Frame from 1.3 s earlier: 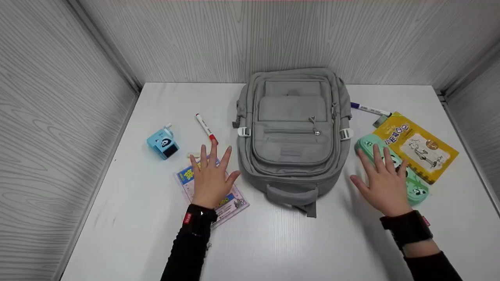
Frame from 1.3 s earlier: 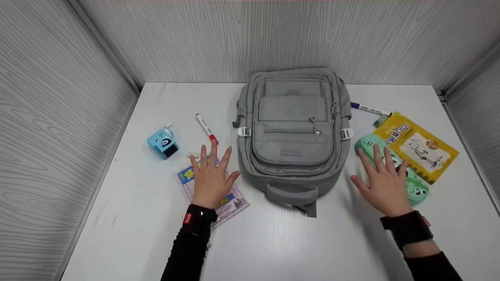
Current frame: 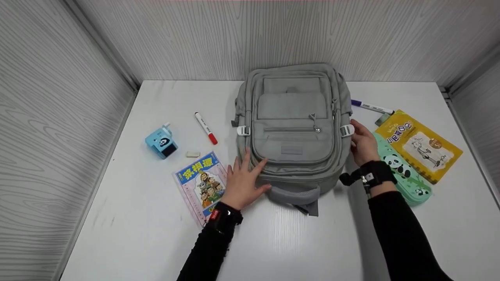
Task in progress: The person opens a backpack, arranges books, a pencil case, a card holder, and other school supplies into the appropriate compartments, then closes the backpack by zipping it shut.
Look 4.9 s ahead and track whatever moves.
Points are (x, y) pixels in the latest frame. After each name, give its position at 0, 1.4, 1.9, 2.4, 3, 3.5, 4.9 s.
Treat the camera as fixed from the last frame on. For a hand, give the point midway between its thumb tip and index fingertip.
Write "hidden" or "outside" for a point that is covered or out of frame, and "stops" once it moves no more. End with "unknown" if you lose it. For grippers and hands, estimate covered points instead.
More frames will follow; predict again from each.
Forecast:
left hand: (265, 169) (270, 174) (270, 175) (270, 176) (285, 186) (265, 184) (225, 137)
right hand: (347, 124) (344, 167) (301, 189) (300, 183) (300, 180) (304, 185) (313, 196)

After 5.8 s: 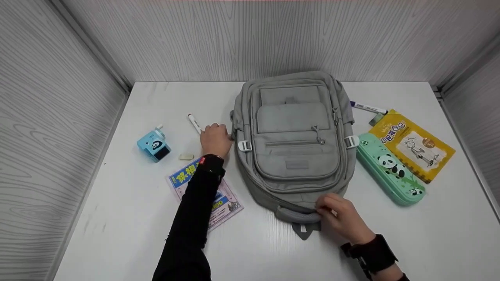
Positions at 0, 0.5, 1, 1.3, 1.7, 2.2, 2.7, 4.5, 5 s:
pink and blue cartoon book: (216, 198) (216, 198) (198, 200) (198, 204) (197, 209) (198, 209) (200, 209) hidden hidden
left hand: (224, 132) (212, 146) (175, 176) (179, 174) (183, 180) (188, 222) (188, 224) unknown
right hand: (314, 205) (313, 192) (320, 163) (320, 154) (320, 153) (320, 154) (320, 156) (329, 143) (326, 151)

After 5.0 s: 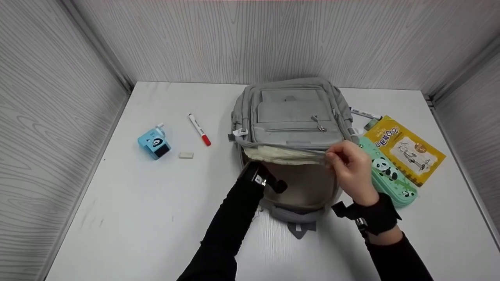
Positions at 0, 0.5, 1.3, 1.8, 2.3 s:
right hand: (323, 150) (319, 158) (307, 205) (391, 144) (425, 147)

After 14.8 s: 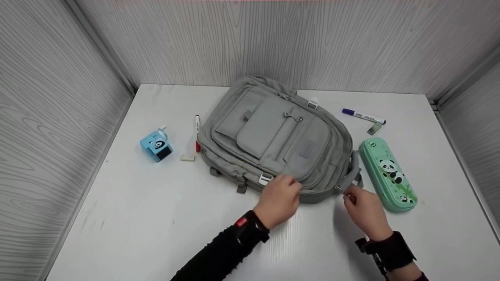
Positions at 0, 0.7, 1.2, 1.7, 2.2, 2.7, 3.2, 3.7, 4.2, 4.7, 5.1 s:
left hand: (291, 187) (307, 196) (289, 203) (264, 197) (226, 174) (218, 169) (280, 199) (278, 197) (273, 198) stops
right hand: (342, 192) (339, 189) (353, 175) (354, 168) (321, 200) (286, 214) (288, 212) (301, 194) (323, 162) (329, 139) (329, 143)

